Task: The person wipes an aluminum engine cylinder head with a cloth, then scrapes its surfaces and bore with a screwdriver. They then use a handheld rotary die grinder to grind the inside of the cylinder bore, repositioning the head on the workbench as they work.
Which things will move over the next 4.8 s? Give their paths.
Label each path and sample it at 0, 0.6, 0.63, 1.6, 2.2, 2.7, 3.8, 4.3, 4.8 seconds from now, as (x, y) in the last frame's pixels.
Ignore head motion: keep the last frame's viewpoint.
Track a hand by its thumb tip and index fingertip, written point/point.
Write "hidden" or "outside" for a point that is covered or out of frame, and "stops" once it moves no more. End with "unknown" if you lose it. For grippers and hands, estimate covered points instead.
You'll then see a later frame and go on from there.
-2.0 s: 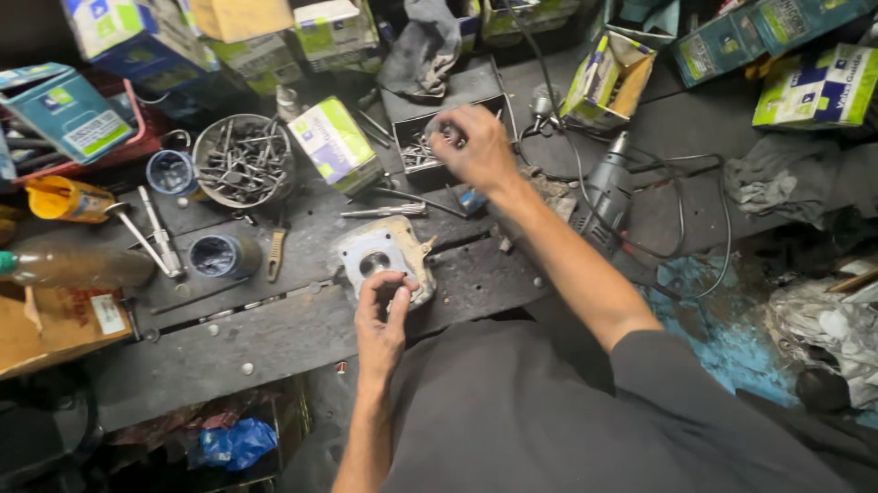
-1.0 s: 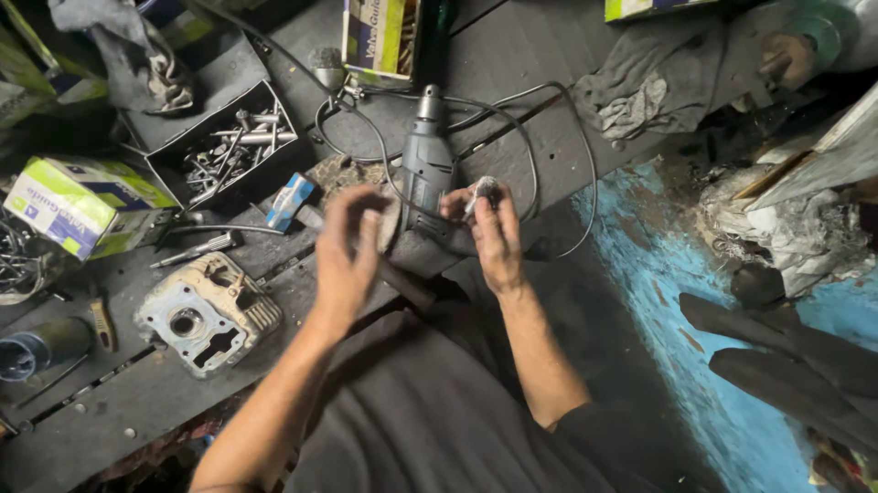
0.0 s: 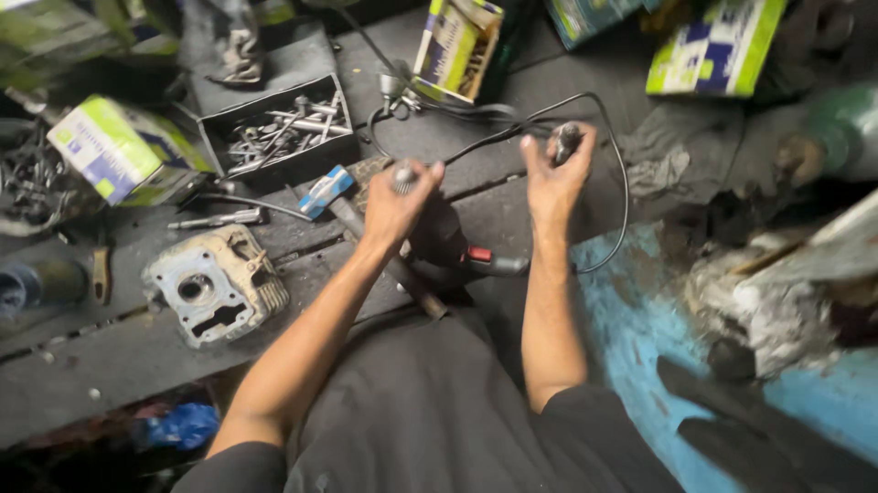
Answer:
gray corded electric drill: (432, 226) (264, 333) (268, 330) (287, 281) (294, 279) (288, 281) (296, 264) stops
metal grinding bit: (565, 140) (386, 257) (382, 255) (325, 225) (162, 256) (196, 238) (188, 234) (191, 243) (192, 252)
blue-headed hammer: (327, 192) (330, 190) (330, 190) (246, 211) stops
left hand: (443, 169)/(434, 186) (253, 331)/(244, 344) (259, 329)/(249, 341) (281, 246)/(278, 248) (291, 250)/(282, 221) (281, 248)/(269, 206) (187, 272)/(238, 242) (190, 274)/(237, 246) (188, 278)/(236, 252)
right hand: (528, 139)/(560, 133) (373, 279)/(381, 245) (372, 276)/(380, 241) (307, 257)/(321, 204) (164, 282)/(142, 199) (241, 255)/(141, 184) (353, 279)/(344, 251) (335, 291)/(334, 250) (342, 285)/(335, 254)

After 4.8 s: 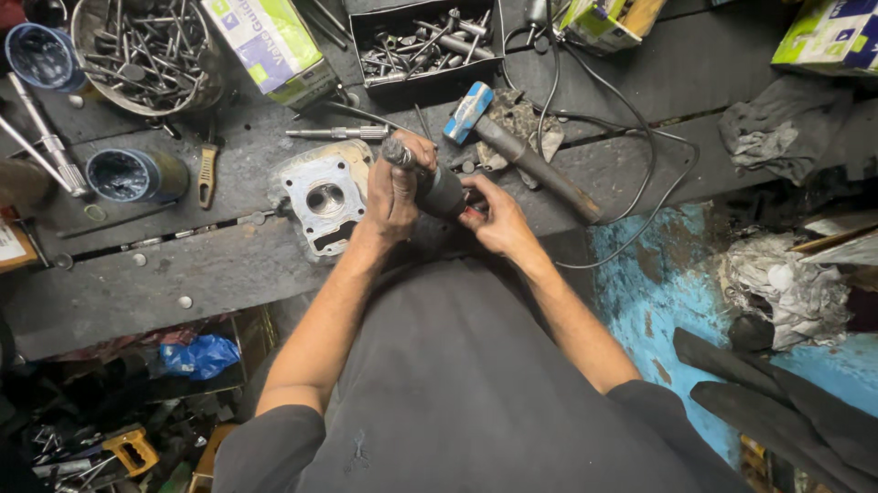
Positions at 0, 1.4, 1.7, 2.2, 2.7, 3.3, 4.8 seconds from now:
gray corded electric drill: (439, 192) (435, 202) (435, 204) (438, 193) (442, 197) (436, 193) (413, 207)
metal grinding bit: (395, 151) (375, 169) (386, 151) (409, 139) (398, 144) (403, 143) (376, 184)
metal chuck key: (532, 34) (532, 34) (531, 21) outside (437, 175) (438, 190) (404, 230)
left hand: (401, 175)/(425, 159) (438, 159)/(429, 173) (440, 154)/(435, 168) (422, 180)/(424, 142) (422, 183)/(415, 144) (410, 181)/(412, 144) (416, 203)/(406, 177)
right hand: (460, 218)/(459, 186) (463, 196)/(458, 173) (441, 3)/(464, 9) outside (462, 171)/(466, 163) (435, 171)/(448, 167) (433, 117)/(349, 154)

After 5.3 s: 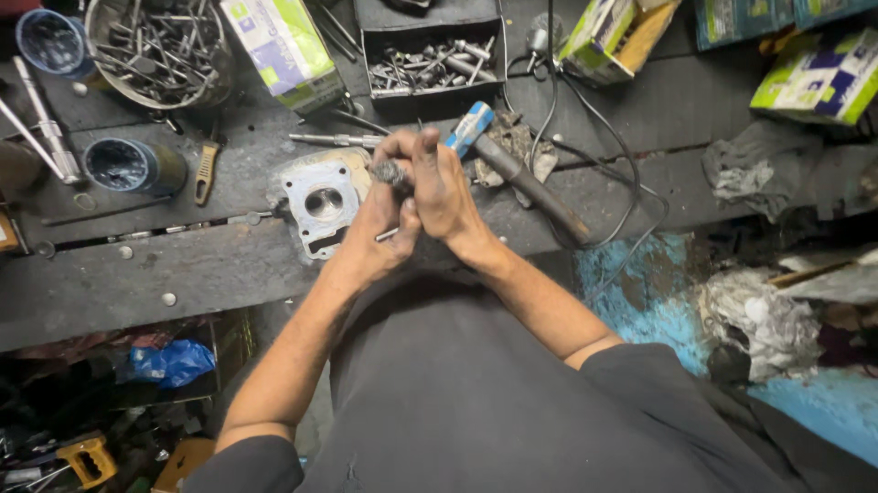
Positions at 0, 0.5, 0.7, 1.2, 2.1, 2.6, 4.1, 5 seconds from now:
aluminum cylinder head: (325, 205) (325, 205) (325, 205) (325, 205) (325, 205) (325, 205) (326, 227) (353, 210)
gray corded electric drill: (414, 208) (403, 221) (409, 230) (426, 230) (495, 196) (663, 180) (640, 124) (640, 124)
metal grinding bit: (387, 173) (372, 182) (372, 181) (380, 158) (471, 39) (724, 74) (686, 18) (686, 18)
metal chuck key: (391, 233) (369, 241) (373, 236) (395, 213) (527, 64) stops
left hand: (417, 204)/(418, 178) (403, 219)/(401, 177) (401, 225)/(398, 180) (410, 234)/(407, 161) (492, 118)/(491, 120) (528, 196)/(537, 174) (284, 202)/(243, 176) (315, 167)/(305, 148)
right hand: (435, 139)/(382, 169) (401, 173)/(407, 167) (407, 221)/(417, 214) (428, 207)/(432, 210) (510, 252)/(542, 190) (618, 224)/(704, 195) (390, 237)/(391, 230) (389, 216)/(395, 186)

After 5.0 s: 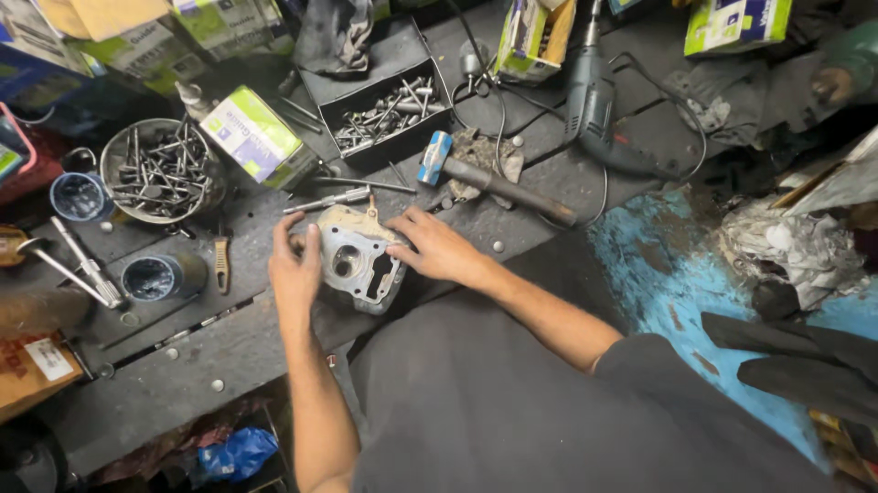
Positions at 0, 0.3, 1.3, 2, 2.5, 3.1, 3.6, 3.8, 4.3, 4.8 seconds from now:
aluminum cylinder head: (358, 257) (358, 257) (356, 270) (332, 279) (265, 296) (313, 304) (309, 297) (314, 296) (321, 289) (308, 302)
left hand: (314, 230)/(302, 217) (315, 214)/(308, 210) (320, 278)/(303, 287) (362, 329)/(279, 256) (301, 325)/(231, 259) (310, 333)/(280, 285) (285, 282)/(273, 288) (286, 281)/(277, 284) (293, 276)/(283, 268) (268, 308)/(261, 274)
right hand: (389, 253)/(387, 225) (399, 257)/(392, 225) (377, 246)/(399, 222) (322, 269)/(301, 230) (262, 331)/(236, 263) (362, 308)/(338, 260) (563, 89)/(566, 77) (561, 62)/(569, 17) (551, 123)/(544, 78) (558, 101)/(542, 81)

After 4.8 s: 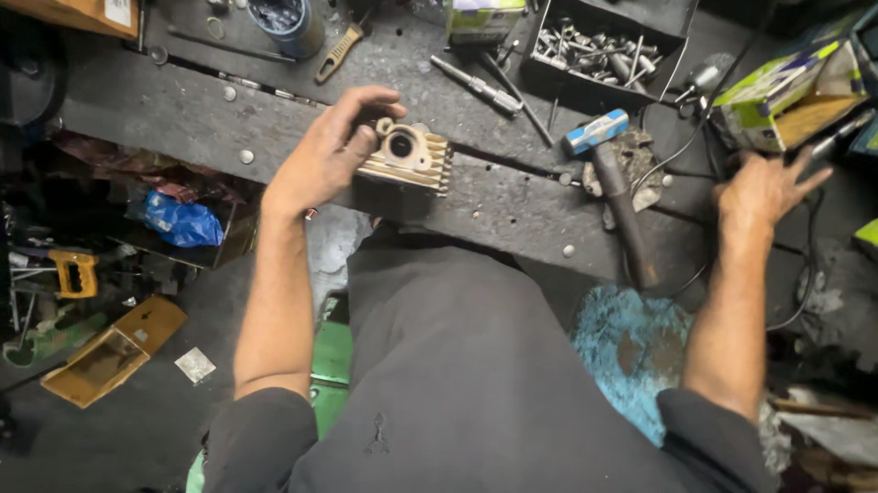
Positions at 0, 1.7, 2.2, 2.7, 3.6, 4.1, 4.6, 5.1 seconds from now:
aluminum cylinder head: (403, 157) (407, 126) (417, 139) (409, 130) (410, 125) (412, 132) stops
green-handled screwdriver: hidden hidden (440, 123) (453, 140) (424, 160) (435, 145) (410, 100) (479, 160)
left hand: (380, 131)/(393, 95) (431, 123)/(385, 67) (436, 168)/(387, 121) (429, 153)/(377, 100) (432, 157)/(356, 57) (434, 163)/(364, 73) (438, 168)/(362, 97) (428, 158)/(349, 99)

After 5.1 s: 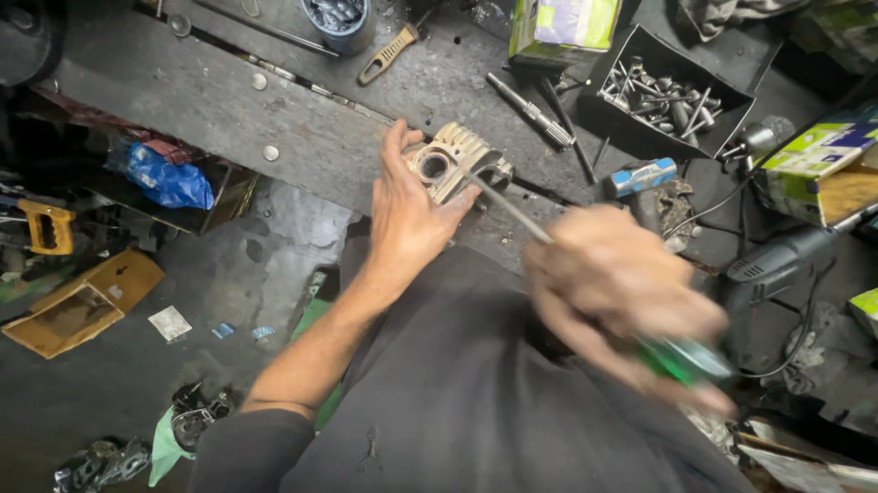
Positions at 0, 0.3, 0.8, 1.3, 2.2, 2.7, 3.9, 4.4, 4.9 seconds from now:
aluminum cylinder head: (456, 164) (460, 161) (466, 177) (463, 166) (470, 161) (464, 194) (454, 197) stops
green-handled screwdriver: (569, 260) (585, 258) (530, 200) (593, 240) (580, 216) (556, 221) (552, 258) (534, 250) (538, 246)
left hand: (473, 194)/(399, 122) (484, 196)/(412, 118) (485, 208)/(431, 119) (481, 202)/(427, 114) (483, 193)/(433, 109) (466, 204)/(448, 112) (469, 215)/(453, 129) stops
right hand: (660, 366)/(608, 307) (557, 298)/(599, 300) (501, 239)/(526, 226) (536, 240)/(593, 245) (721, 355)/(604, 270) (636, 286)/(552, 234) (751, 387)/(664, 347) (678, 362)/(626, 327) (616, 313)/(596, 304)

